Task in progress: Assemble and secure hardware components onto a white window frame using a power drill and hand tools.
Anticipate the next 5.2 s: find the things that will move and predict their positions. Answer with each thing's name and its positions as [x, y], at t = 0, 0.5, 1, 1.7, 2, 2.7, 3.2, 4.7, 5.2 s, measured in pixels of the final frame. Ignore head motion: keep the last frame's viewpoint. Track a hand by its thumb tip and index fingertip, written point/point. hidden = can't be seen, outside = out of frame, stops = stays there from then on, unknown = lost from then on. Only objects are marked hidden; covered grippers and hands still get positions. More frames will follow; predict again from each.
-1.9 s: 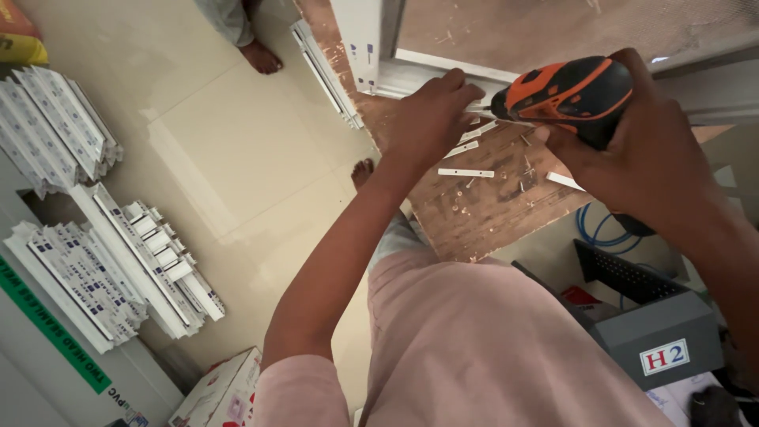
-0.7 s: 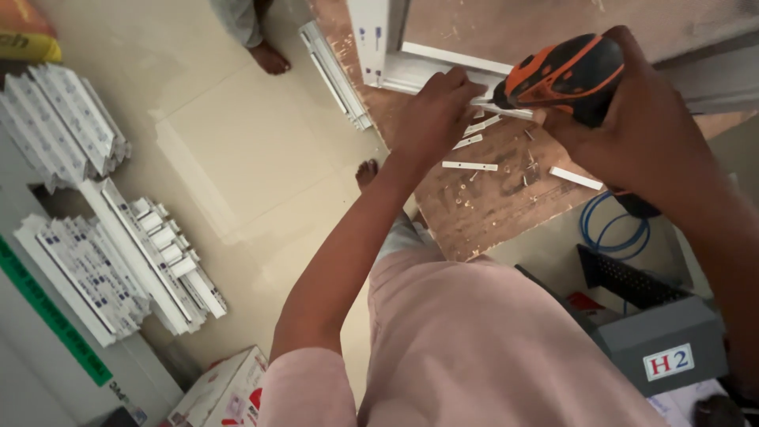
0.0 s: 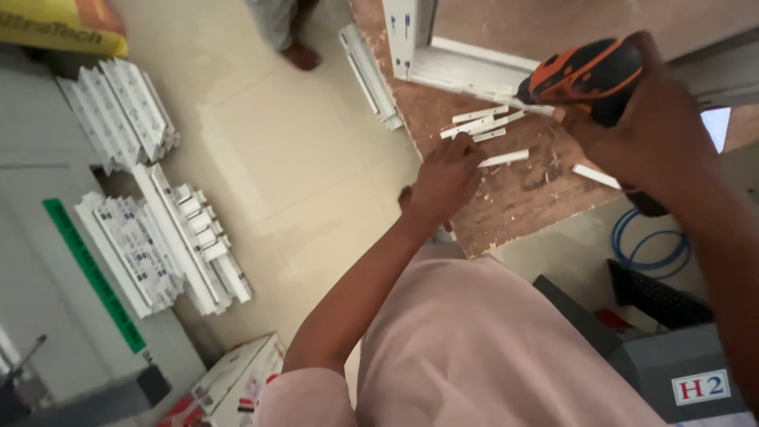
orange and black cordless drill: [588, 78] [588, 88] [588, 97] [560, 89] [565, 92] [565, 95] [562, 97] [571, 88] [637, 128]
small white plastic strip with holes: [503, 159] hidden hidden hidden hidden hidden hidden [463, 164] [463, 164]
left hand: [481, 174]/[484, 160] [418, 92]/[430, 75] [422, 99]/[433, 82] [432, 92]/[437, 65] [440, 98]/[435, 65] [430, 90]/[434, 62] [429, 97]/[435, 63] [488, 263]/[495, 253] [421, 212]/[427, 204]
right hand: [567, 117]/[605, 71] [559, 126]/[601, 80] [552, 133]/[608, 90] [527, 122]/[564, 82] [540, 128]/[579, 90] [538, 131]/[584, 84] [534, 133]/[586, 92] [552, 107]/[550, 93] unknown

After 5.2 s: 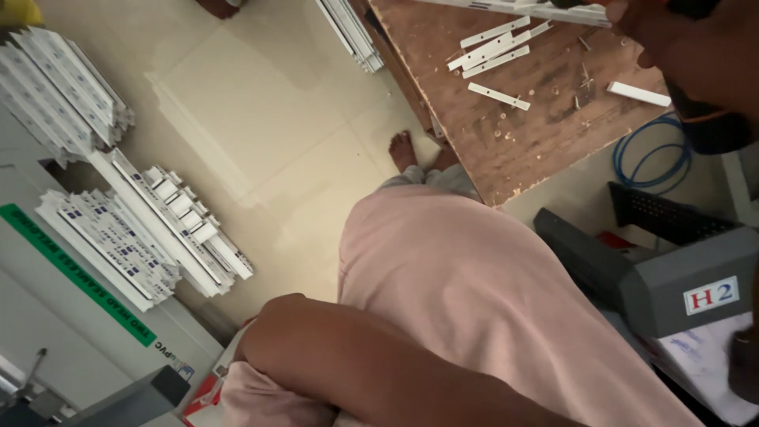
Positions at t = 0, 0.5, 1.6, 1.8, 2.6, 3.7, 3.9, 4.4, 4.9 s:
orange and black cordless drill: [706, 19] [722, 47] outside outside outside outside outside outside [681, 46]
left hand: [453, 153]/[458, 143] [400, 160]/[405, 149] [571, 123]/[575, 83] [556, 73]/[562, 24] [533, 10]/outside [531, 9]/outside [536, 8]/outside [531, 17]/[542, 11] [526, 65]/[543, 47]

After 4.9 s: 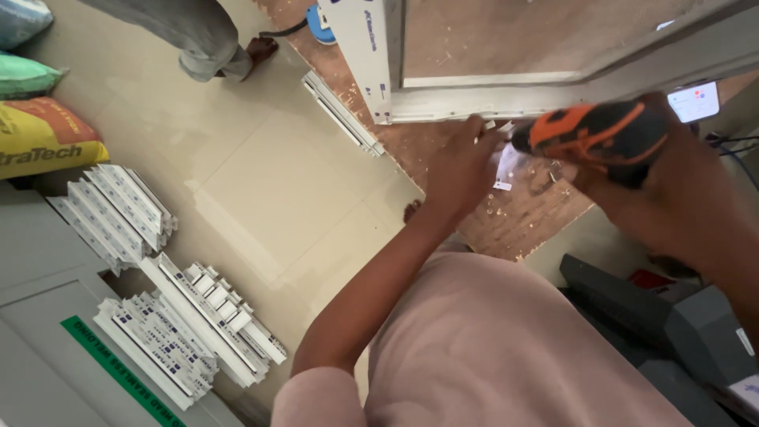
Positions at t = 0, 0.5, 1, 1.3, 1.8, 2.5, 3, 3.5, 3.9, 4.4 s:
orange and black cordless drill: [596, 136] [606, 146] [519, 89] [512, 84] [518, 77] [485, 70] [525, 90] [579, 153] [582, 170] [578, 181]
left hand: [494, 154]/[503, 140] [489, 158]/[487, 128] [446, 119]/[451, 101] [449, 119]/[452, 103] [448, 122]/[458, 102] [443, 111]/[451, 104] [446, 116]/[453, 105] [503, 179]/[506, 164] [509, 192]/[511, 179] [511, 193]/[511, 181]
right hand: [577, 180]/[591, 136] [575, 183]/[584, 147] [497, 128]/[521, 83] [494, 122]/[518, 75] [500, 117]/[517, 62] [485, 106]/[503, 62] [509, 114]/[509, 84] [573, 184]/[590, 142] [571, 197]/[592, 161] [569, 209]/[597, 172]

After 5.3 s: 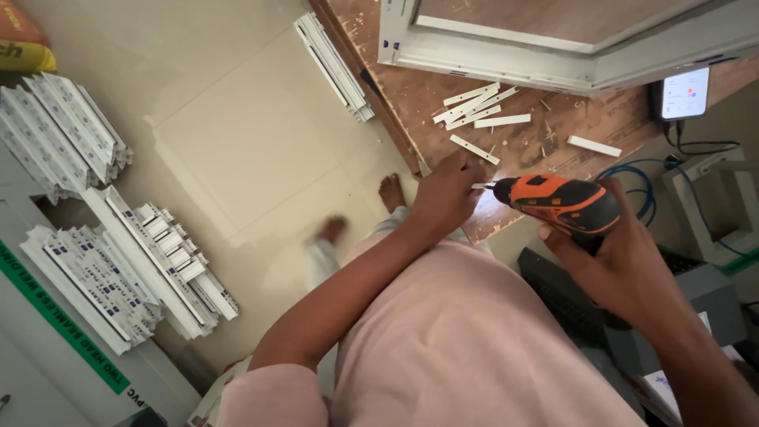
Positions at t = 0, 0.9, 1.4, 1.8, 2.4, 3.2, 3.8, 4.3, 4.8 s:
orange and black cordless drill: [562, 205] [639, 191] [670, 203] outside outside outside outside stops
small white plastic strip with holes: [474, 149] [474, 149] [474, 149] [474, 149] [464, 133] [467, 137] [466, 141] [462, 143] [463, 149]
small white plastic strip with holes: [480, 186] [512, 179] stops
left hand: [478, 190]/[481, 180] [483, 162]/[492, 139] [489, 166]/[495, 146] [486, 167]/[498, 141] [456, 155]/[457, 135] [461, 163]/[464, 137] [452, 162]/[455, 137] stops
right hand: [546, 230]/[576, 197] [585, 219]/[616, 184] [597, 232]/[637, 209] [624, 228]/[675, 206] [758, 51]/outside [750, 30]/outside [713, 181]/outside outside [601, 154]/[619, 111]

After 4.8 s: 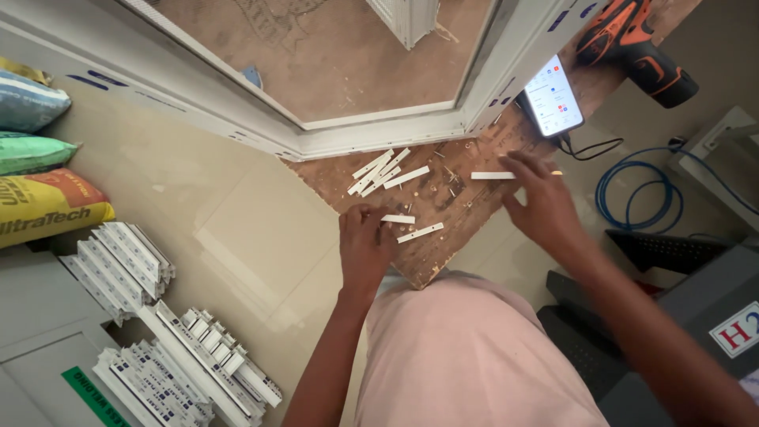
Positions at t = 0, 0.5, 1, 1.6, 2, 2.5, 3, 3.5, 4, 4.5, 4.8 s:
small white plastic strip with holes: [394, 218] [407, 209] [425, 233] [426, 239] [426, 238] [427, 232] [424, 239] [438, 243] stops
small white plastic strip with holes: [495, 176] [477, 198] [434, 221] [433, 236] stops
small white plastic strip with holes: [407, 177] [407, 177] [407, 177] [407, 177] [407, 177] [407, 177] [407, 177] [401, 195] [416, 206] [426, 202] [450, 205]
left hand: [386, 229]/[385, 209] [400, 224]/[394, 212] [413, 243]/[418, 228] [424, 250]/[419, 226] [419, 249]/[419, 229] [417, 248]/[416, 226] [415, 252]/[404, 223] [398, 239]/[391, 219] [426, 213]/[411, 204] [429, 206]/[430, 199] [449, 211]/[447, 196]
right hand: [507, 194]/[503, 158] [492, 211]/[487, 197] [453, 230]/[442, 216] [526, 211]/[517, 178] [739, 208]/[733, 225] [626, 272]/[616, 280] [636, 170]/[648, 134] [422, 201]/[416, 182] [431, 234]/[437, 220] [647, 90]/[681, 38] [638, 73]/[670, 17]

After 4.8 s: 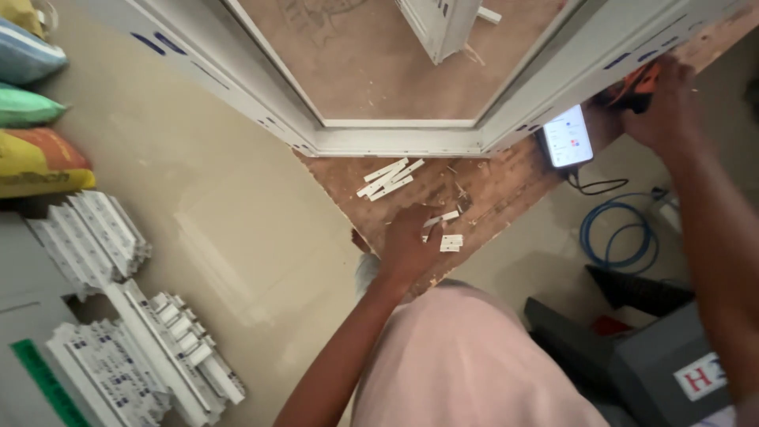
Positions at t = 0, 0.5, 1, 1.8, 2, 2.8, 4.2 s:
orange and black cordless drill: [636, 88] [677, 114] [569, 289] [491, 292] [488, 293] [467, 286] [504, 270]
small white plastic strip with holes: [442, 218] [490, 226] [498, 232] [494, 232] [494, 233] [490, 231] [489, 228]
left hand: [440, 224]/[440, 209] [484, 235]/[481, 226] [493, 237]/[492, 229] [494, 238]/[492, 231] [494, 239]/[491, 232] [490, 234]/[489, 232] [496, 234]/[489, 230]
right hand: [630, 113]/[663, 65] [649, 139]/[710, 87] [569, 296]/[581, 244] [542, 281]/[549, 234] [542, 282]/[548, 233] [535, 278]/[540, 228] [539, 269]/[547, 224]

